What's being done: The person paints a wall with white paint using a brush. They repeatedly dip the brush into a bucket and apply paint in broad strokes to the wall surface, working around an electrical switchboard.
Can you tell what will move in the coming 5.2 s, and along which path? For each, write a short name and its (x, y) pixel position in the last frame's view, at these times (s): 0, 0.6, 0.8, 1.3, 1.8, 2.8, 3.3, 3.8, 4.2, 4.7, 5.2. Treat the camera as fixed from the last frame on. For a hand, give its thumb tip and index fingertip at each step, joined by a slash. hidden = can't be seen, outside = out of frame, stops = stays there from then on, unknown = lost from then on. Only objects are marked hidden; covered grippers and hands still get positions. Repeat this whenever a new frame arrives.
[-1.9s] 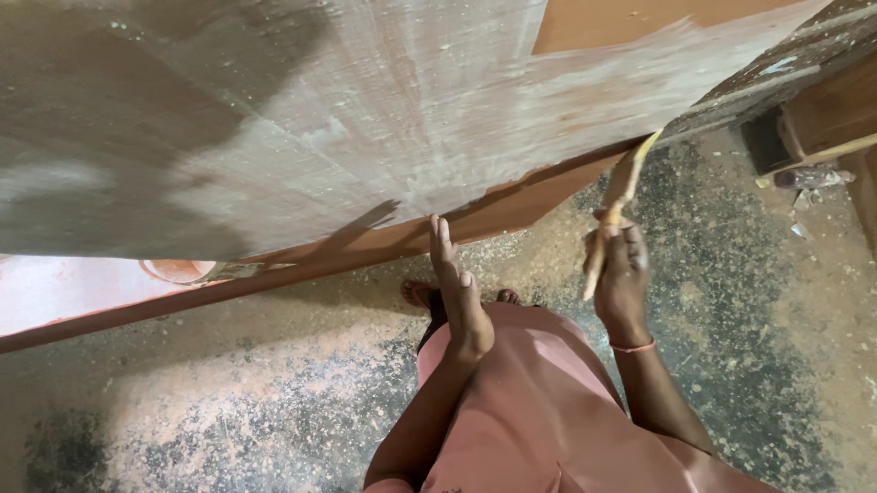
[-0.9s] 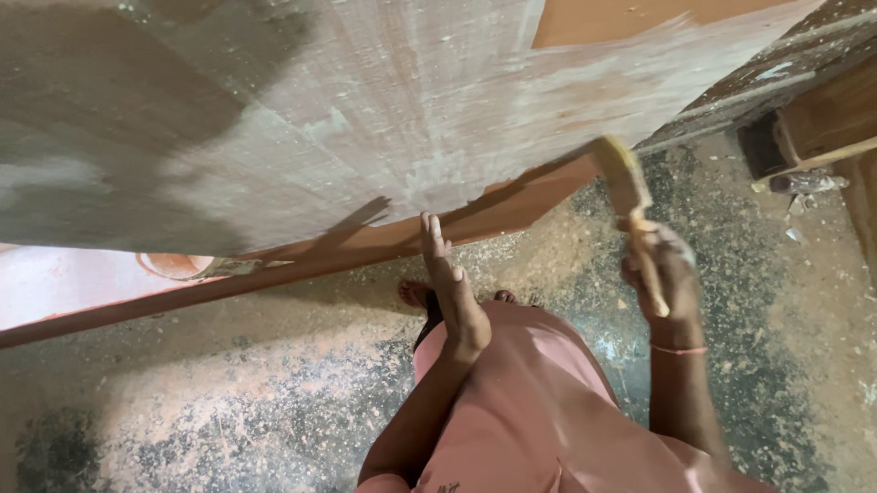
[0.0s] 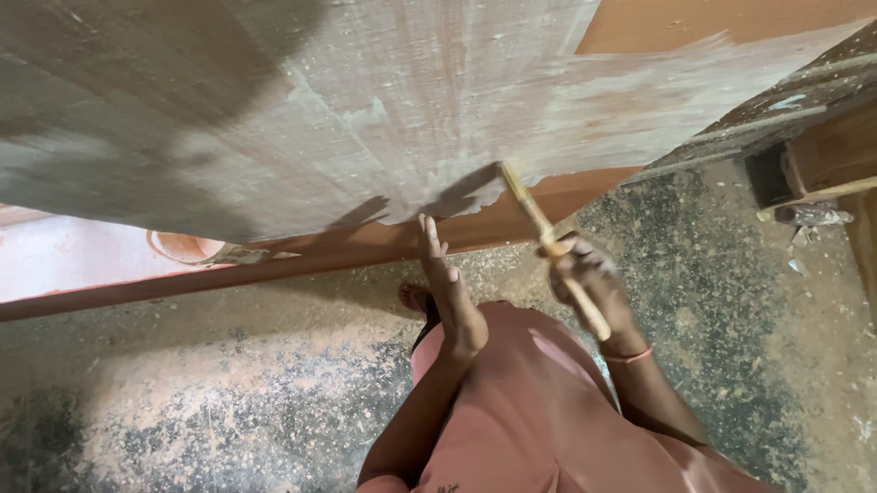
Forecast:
wooden-handled paintbrush: (548, 240) (620, 220) (563, 231) (594, 228) (624, 225) (657, 219) (513, 252) (583, 231) (455, 247) (546, 227) (485, 244)
left hand: (447, 272)/(425, 221) (466, 267)/(444, 217) (464, 269)/(439, 219) (467, 269)/(445, 220) (484, 257)/(462, 207) (485, 268)/(457, 221) (447, 263)/(421, 212) (414, 262)/(404, 205) (393, 274)/(377, 220) (385, 276)/(369, 222) (398, 278)/(382, 223)
right hand: (564, 261)/(554, 260) (620, 233)/(606, 229) (561, 248)/(552, 245) (601, 244)/(587, 241) (626, 240)/(610, 235) (670, 235)/(646, 228) (526, 268)/(512, 266) (590, 251)/(574, 239) (461, 262)/(452, 259) (545, 239)/(526, 234) (498, 264)/(483, 257)

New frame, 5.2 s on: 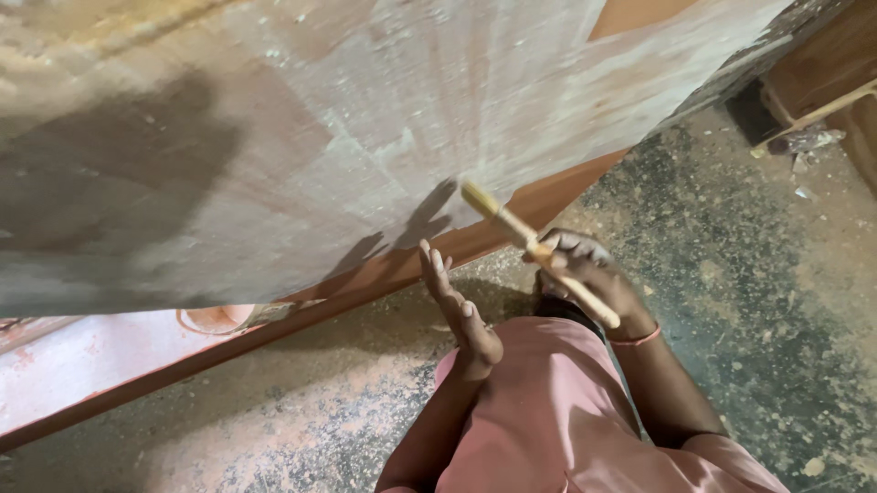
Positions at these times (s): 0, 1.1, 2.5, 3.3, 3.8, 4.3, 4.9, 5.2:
wooden-handled paintbrush: (534, 246) (597, 221) (561, 243) (698, 151) (552, 241) (704, 168) (580, 210) (611, 198)
left hand: (463, 303)/(431, 252) (490, 287)/(453, 242) (495, 288)/(456, 243) (486, 279)/(439, 230) (499, 289)/(440, 252) (501, 284)/(447, 238) (520, 299)/(493, 280) (503, 280)/(454, 236)
right hand: (553, 264)/(535, 260) (628, 227)/(605, 229) (569, 252)/(558, 257) (695, 177)/(674, 173) (583, 253)/(562, 249) (749, 182)/(701, 193) (600, 238)/(598, 230) (656, 212)/(611, 224)

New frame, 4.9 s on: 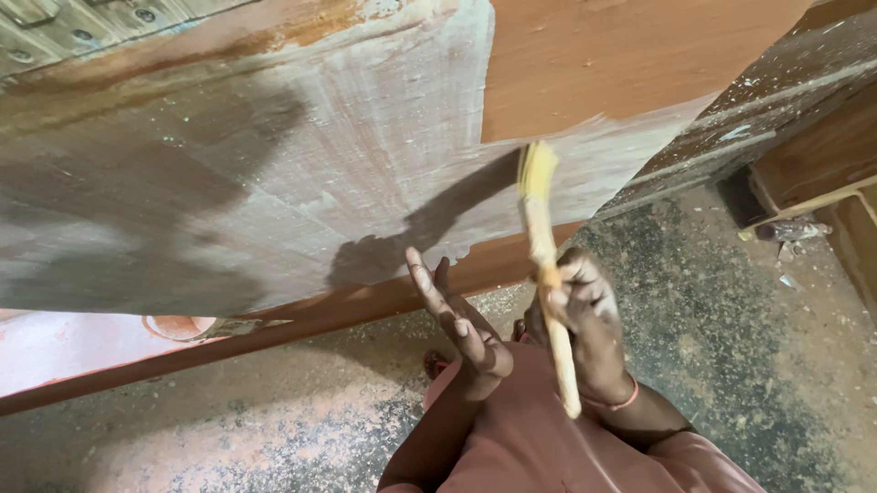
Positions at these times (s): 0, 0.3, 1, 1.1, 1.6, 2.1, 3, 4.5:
wooden-handled paintbrush: (545, 263) (574, 257) (699, 222) (659, 225) (522, 256) (570, 222) (558, 244) (740, 212)
left hand: (474, 338)/(446, 315) (462, 317)/(422, 267) (466, 323)/(431, 268) (462, 325)/(426, 269) (445, 328)/(406, 274) (444, 321)/(413, 268) (466, 319)/(425, 273) (461, 312)/(427, 255)
right hand: (559, 292)/(560, 285) (614, 277)/(570, 281) (735, 268)/(712, 243) (665, 241)/(661, 249) (539, 275)/(539, 272) (614, 233)/(567, 247) (558, 276)/(572, 274) (744, 245)/(729, 225)

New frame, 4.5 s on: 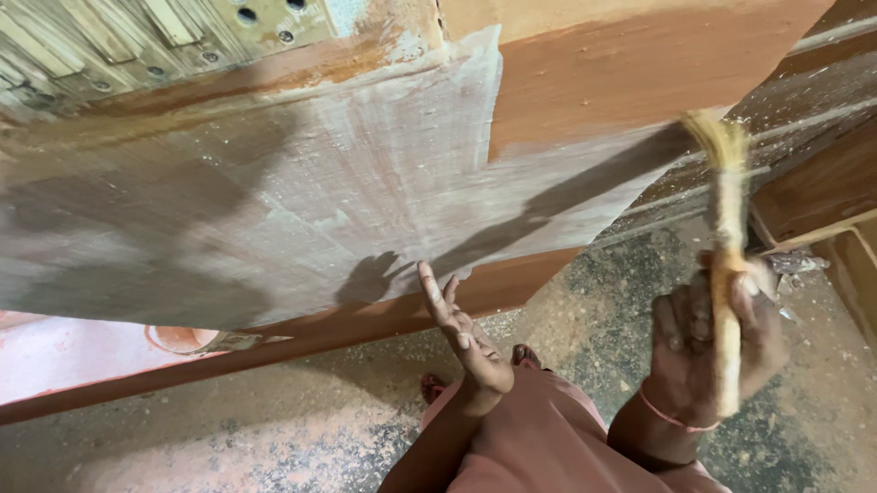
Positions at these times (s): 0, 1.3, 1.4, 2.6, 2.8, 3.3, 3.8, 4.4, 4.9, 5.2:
wooden-handled paintbrush: (729, 246) (500, 292) (502, 302) (742, 248) (676, 271) (518, 303) (689, 292) (515, 324) (574, 287) (501, 314)
left hand: (458, 334)/(427, 277) (458, 359)/(420, 305) (466, 371)/(428, 320) (450, 346)/(422, 287) (449, 350)/(420, 294) (434, 353)/(404, 304) (426, 362)/(404, 305) (411, 362)/(390, 309) (420, 354)/(403, 296) (403, 353)/(380, 301)
right hand: (734, 278)/(718, 259) (536, 307)/(514, 310) (545, 309)/(512, 320) (780, 275)/(724, 275) (692, 297)/(660, 291) (546, 319)/(526, 318) (702, 306)/(660, 299) (528, 342)/(506, 340) (584, 299)/(560, 291) (519, 327)/(492, 323)

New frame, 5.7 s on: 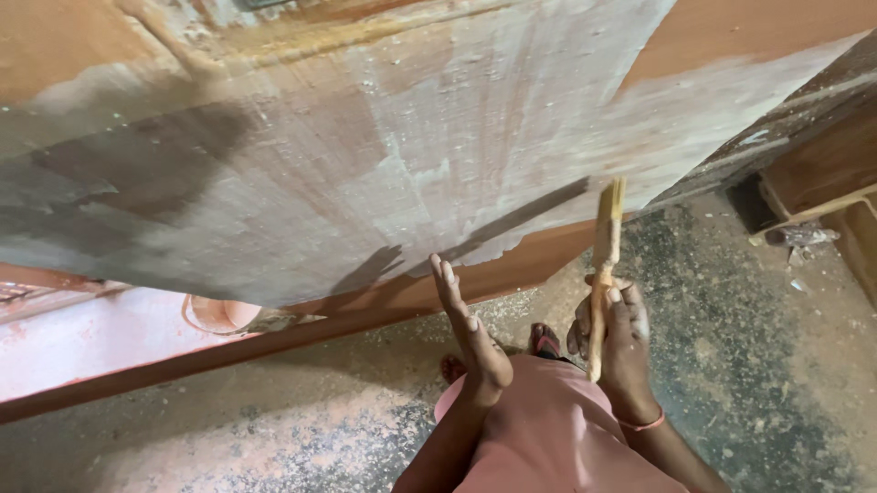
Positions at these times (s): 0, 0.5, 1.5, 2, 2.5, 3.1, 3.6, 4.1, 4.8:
wooden-handled paintbrush: (604, 271) (615, 237) (563, 255) (792, 200) (618, 244) (810, 163) (536, 285) (674, 222) (429, 334)
left hand: (465, 318)/(444, 264) (457, 330)/(435, 273) (484, 315)/(455, 256) (488, 311)/(463, 257) (492, 313)/(467, 258) (502, 320)/(472, 266) (498, 339)/(460, 292) (492, 348)/(455, 298) (463, 384)/(458, 411)
right hand: (617, 292)/(592, 281) (644, 250)/(605, 246) (585, 272)/(568, 277) (765, 234)/(743, 227) (652, 267)/(635, 253) (805, 199)/(779, 182) (566, 280)/(556, 284) (666, 264)/(677, 244) (444, 342)/(446, 342)

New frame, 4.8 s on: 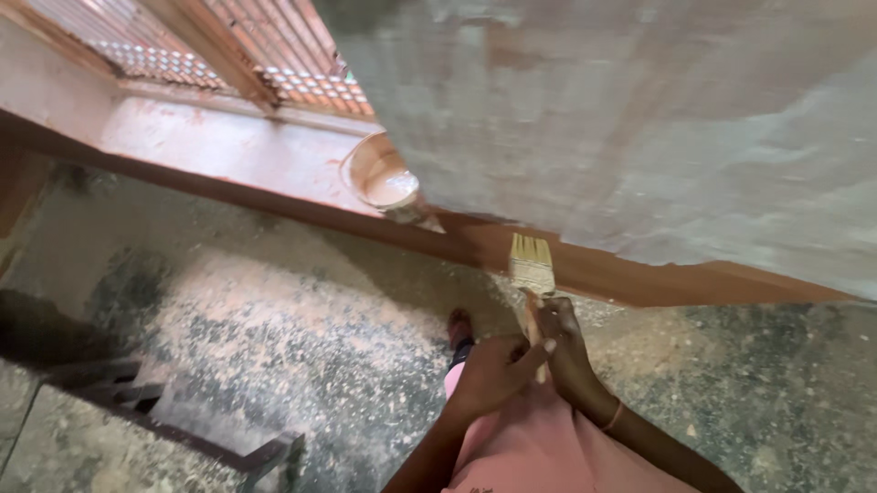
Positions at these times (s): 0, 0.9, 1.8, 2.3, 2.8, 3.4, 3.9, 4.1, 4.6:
wooden-handled paintbrush: (532, 292) (371, 173) (388, 154) (383, 174) (392, 215) (383, 219) (392, 236) (391, 238) (391, 225)
left hand: (550, 350)/(529, 371) (366, 194)/(371, 182) (379, 145)/(381, 147) (367, 172)/(372, 177) (402, 243)/(401, 237) (400, 252)/(401, 254) (417, 264)/(430, 281) (415, 271)/(430, 285) (398, 251)/(416, 267)
right hand: (540, 307)/(537, 308) (562, 295)/(555, 303) (566, 287)/(561, 292) (538, 290)/(534, 295) (420, 243)/(415, 263) (371, 230)/(381, 236) (360, 228)/(363, 250) (366, 226)/(367, 246) (364, 220)/(386, 218)

